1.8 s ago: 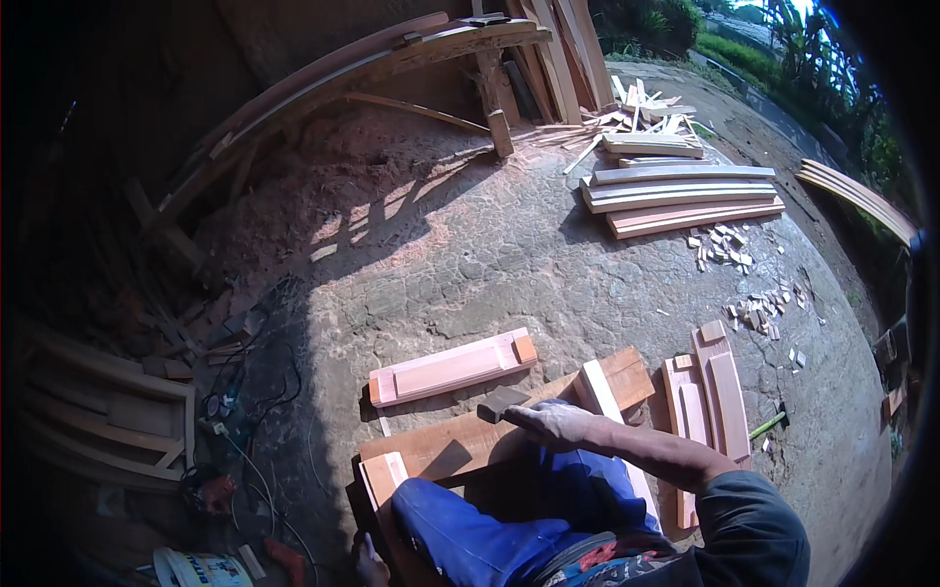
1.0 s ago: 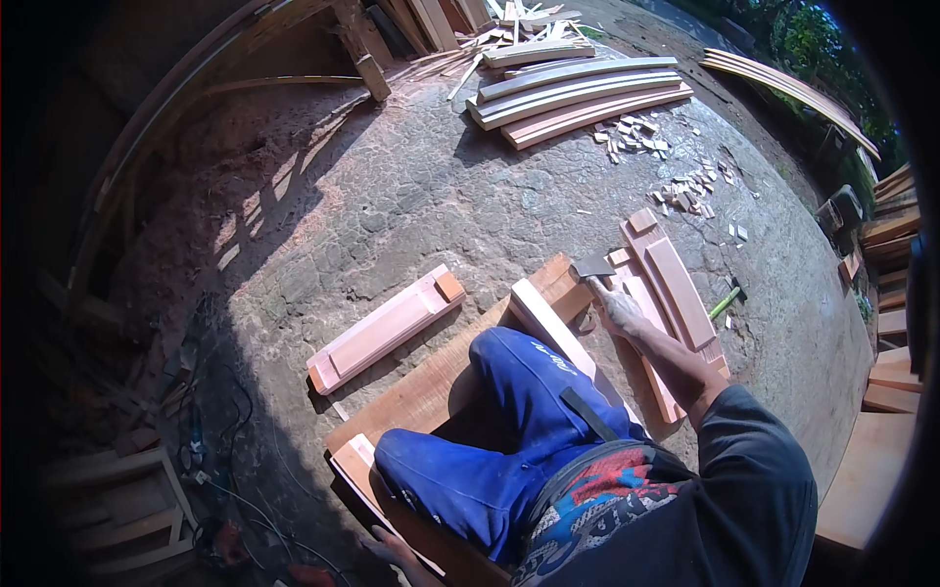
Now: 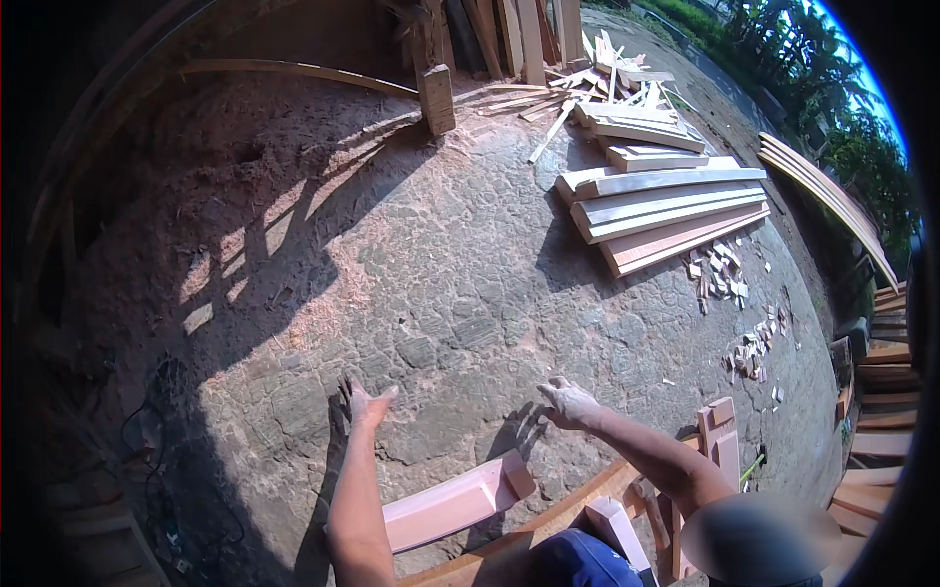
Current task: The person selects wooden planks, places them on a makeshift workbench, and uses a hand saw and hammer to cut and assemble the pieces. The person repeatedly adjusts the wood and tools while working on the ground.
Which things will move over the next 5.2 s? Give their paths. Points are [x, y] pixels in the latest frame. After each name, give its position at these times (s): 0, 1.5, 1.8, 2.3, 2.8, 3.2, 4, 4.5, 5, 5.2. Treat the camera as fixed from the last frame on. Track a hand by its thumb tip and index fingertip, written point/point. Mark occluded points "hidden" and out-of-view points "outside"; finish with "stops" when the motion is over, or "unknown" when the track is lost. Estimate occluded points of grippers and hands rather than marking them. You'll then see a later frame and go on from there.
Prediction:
hand saw: hidden hidden hidden hidden hidden [613, 298] outside outside stops
left hand: [370, 393]/[324, 379] [410, 357]/[344, 347] [410, 355]/[345, 348] [401, 363]/[336, 357] [411, 351]/[347, 341] [383, 347]/[340, 340] outside outside outside outside
right hand: [526, 412]/[520, 385] outside outside outside outside [664, 384]/[672, 346] outside outside outside outside

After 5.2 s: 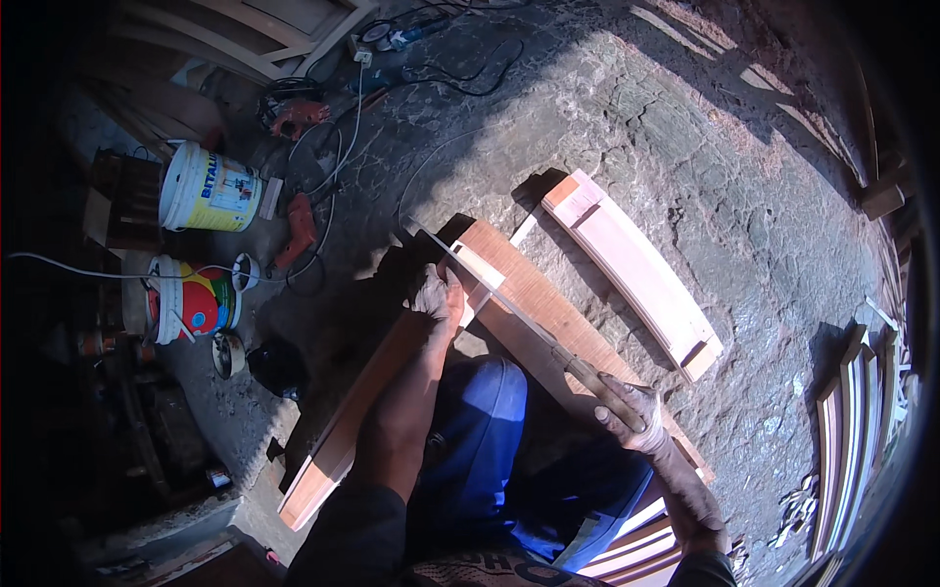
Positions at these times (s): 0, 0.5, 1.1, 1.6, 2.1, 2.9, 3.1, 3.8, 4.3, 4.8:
hand saw: [536, 330] [509, 310] [487, 286] [490, 286] [497, 295] [473, 288] [519, 317] [503, 311] [610, 284] [611, 315]
long grooved wooden plank: [374, 389] [384, 374] [390, 362] [386, 361] [386, 366] [373, 377] [382, 375] [376, 382] [359, 409] [368, 428]
left hand: [448, 267]/[438, 272] [440, 266]/[429, 275] [446, 264]/[436, 273] [444, 274]/[427, 268] [443, 276]/[423, 267] [452, 269]/[435, 270] [449, 273]/[434, 274] [449, 270]/[434, 275] [436, 289]/[421, 271] [361, 434]/[334, 446]
right hand: [595, 411]/[595, 381] [582, 400]/[576, 373] [564, 376]/[557, 346] [563, 385]/[559, 349] [568, 395]/[563, 364] [559, 373]/[552, 344] [593, 411]/[587, 389] [575, 395]/[571, 375] [636, 441]/[662, 402] [656, 401]/[672, 373]

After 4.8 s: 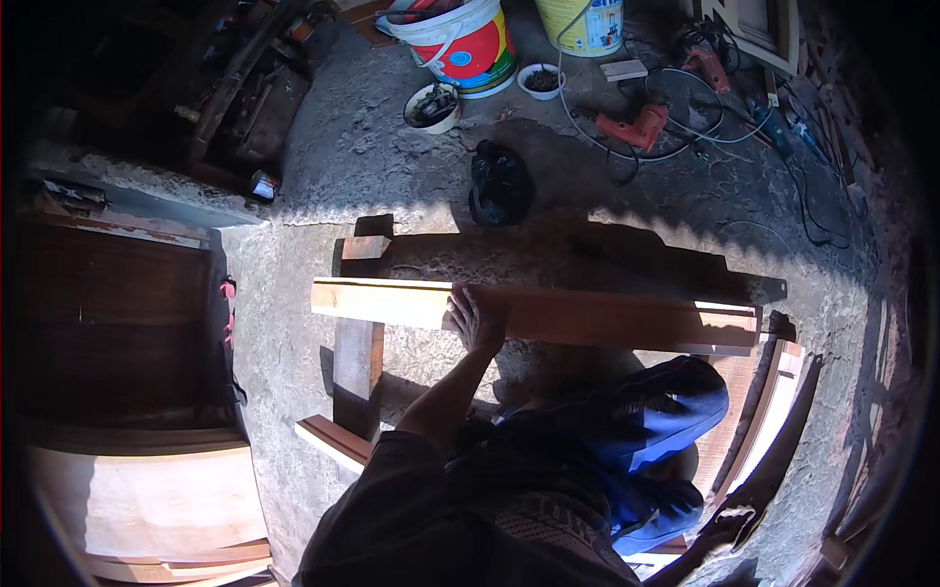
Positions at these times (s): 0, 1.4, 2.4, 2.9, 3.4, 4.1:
hatchet with wooden handle: hidden [648, 575] [590, 552] [647, 584] [746, 517] [733, 470]
hand saw: [746, 433] [778, 433] [770, 440] stops
chisel with blue handle: hidden hidden hidden [726, 178] [791, 307] [824, 304]
long grooved wooden plank: [536, 316] [608, 314] stops
left hand: [506, 305]/[464, 286] [610, 311]/[626, 284] [600, 251]/[593, 244] [733, 154]/[734, 165] [808, 306]/[812, 296] [829, 331]/[825, 321]
right hand: [745, 505]/[757, 498] [728, 449]/[740, 433] [596, 542]/[586, 547] [644, 577]/[635, 578] [728, 508]/[728, 507] [711, 460]/[716, 458]

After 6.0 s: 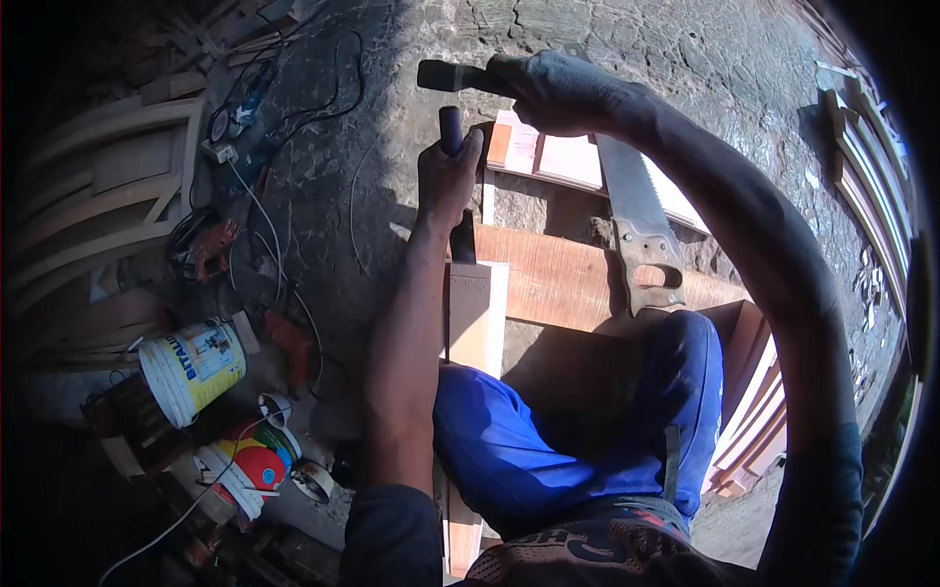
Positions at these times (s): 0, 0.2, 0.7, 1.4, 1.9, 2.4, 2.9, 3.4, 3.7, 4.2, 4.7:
hatchet with wooden handle: [507, 85] [565, 47] [494, 106] [568, 103] [603, 117] [598, 120] [541, 91] [574, 67] [563, 84] [555, 108] [664, 224]
chisel with blue handle: [457, 185] [469, 179] [450, 192] [403, 197] [459, 190] [478, 189] [480, 187] [494, 182] [490, 188] [488, 192] [316, 290]
left hand: [479, 133]/[468, 160] [479, 131]/[472, 159] [478, 135]/[470, 161] [434, 159]/[423, 182] [471, 132]/[464, 150] [500, 130]/[491, 148] [501, 135]/[495, 155] [503, 133]/[495, 155] [503, 138]/[498, 156] [500, 142]/[497, 158] [367, 236]/[348, 249]
right hand: [515, 77]/[506, 52] [500, 33]/[494, 23] [520, 87]/[501, 73] [535, 116]/[534, 98] [571, 119]/[569, 94] [570, 122]/[570, 101] [549, 92]/[521, 76] [547, 81]/[527, 61] [555, 111]/[529, 100] [551, 115]/[528, 107] [608, 193]/[612, 169]

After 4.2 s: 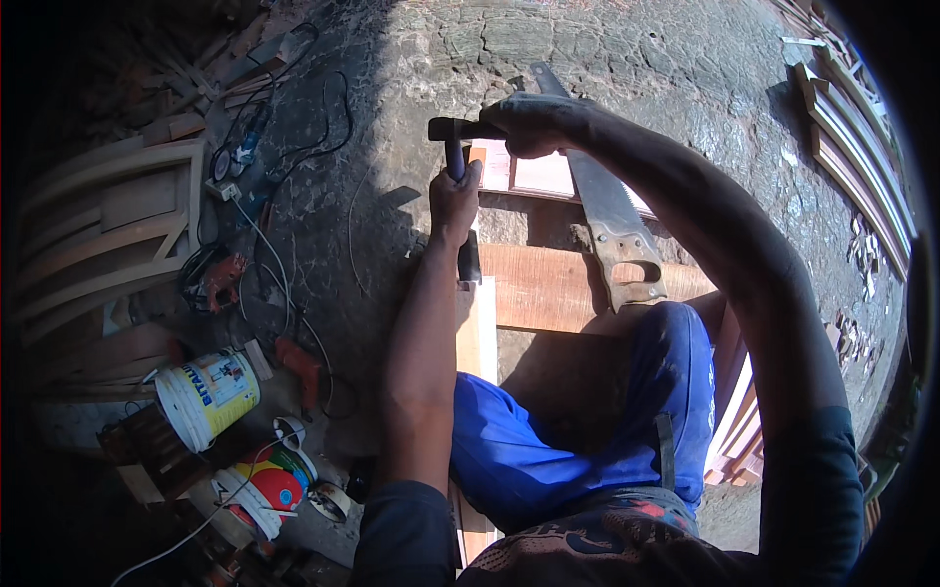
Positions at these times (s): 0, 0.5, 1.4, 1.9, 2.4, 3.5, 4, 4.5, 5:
hatchet with wooden handle: [502, 131] [601, 202] [753, 226] [750, 233] stops
hand saw: [604, 200] [604, 200] [604, 200] [608, 188] [611, 171] [592, 87] stops
chisel with blue handle: [463, 210] [324, 286] [407, 286] [394, 335] [396, 344] stops
long grooved wooden plank: [473, 423] [473, 423] [473, 423] [473, 423] [470, 425] [469, 406] [439, 421] [460, 395] [479, 384]
short pink wooden panel with tenons: [576, 176] [576, 176] [576, 176] [576, 176] [576, 176] [596, 163] [594, 215] [600, 234] [595, 270]
left hand: [477, 163]/[477, 179] [364, 257]/[348, 270] [426, 274]/[402, 260] [412, 326]/[377, 311] [459, 371]/[426, 361] [489, 375]/[435, 344] [444, 387]/[426, 355] [481, 366]/[443, 353] [487, 375]/[452, 358]
right hand: [518, 134]/[498, 129] [576, 199]/[579, 177] [739, 229]/[741, 201] [609, 293]/[599, 247] [627, 250]/[618, 214] [593, 175]/[590, 144] [585, 227]/[583, 186] [606, 255]/[606, 217] [585, 287]/[577, 247]

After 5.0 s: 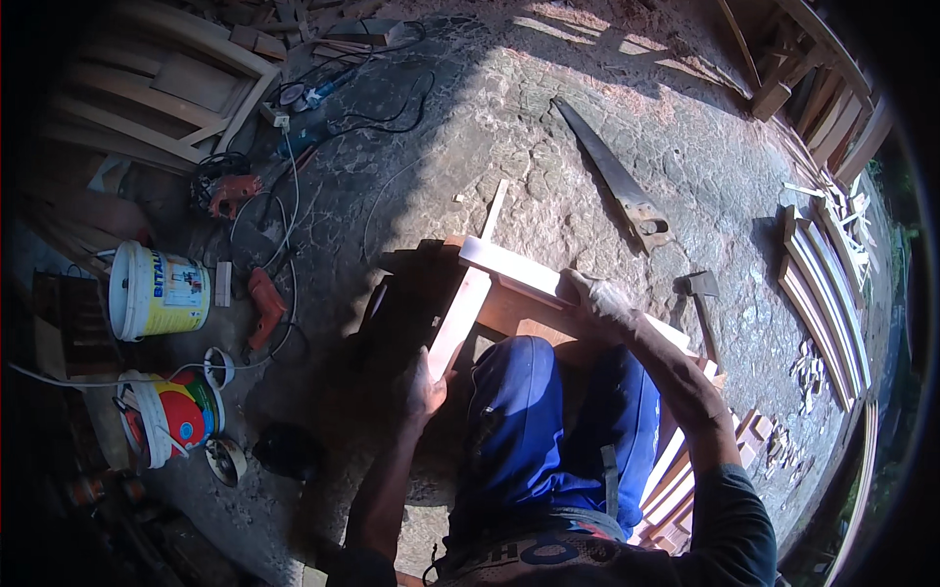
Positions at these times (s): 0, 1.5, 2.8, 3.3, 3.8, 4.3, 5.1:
long grooved wooden plank: [433, 382] [445, 373] [414, 455] stops
short pink wooden panel with tenons: [577, 298] [579, 305] [587, 285] [599, 284] [580, 285] [560, 286] [559, 296]
left hand: [446, 373]/[419, 346] [483, 293]/[476, 240] [288, 464]/[272, 481] [301, 443]/[303, 442] [314, 453]/[315, 452] [315, 451]/[306, 445] [277, 445]/[270, 446]
right hand: [563, 313]/[565, 279] [553, 317]/[556, 281] [573, 293]/[576, 251] [582, 289]/[588, 243] unknown

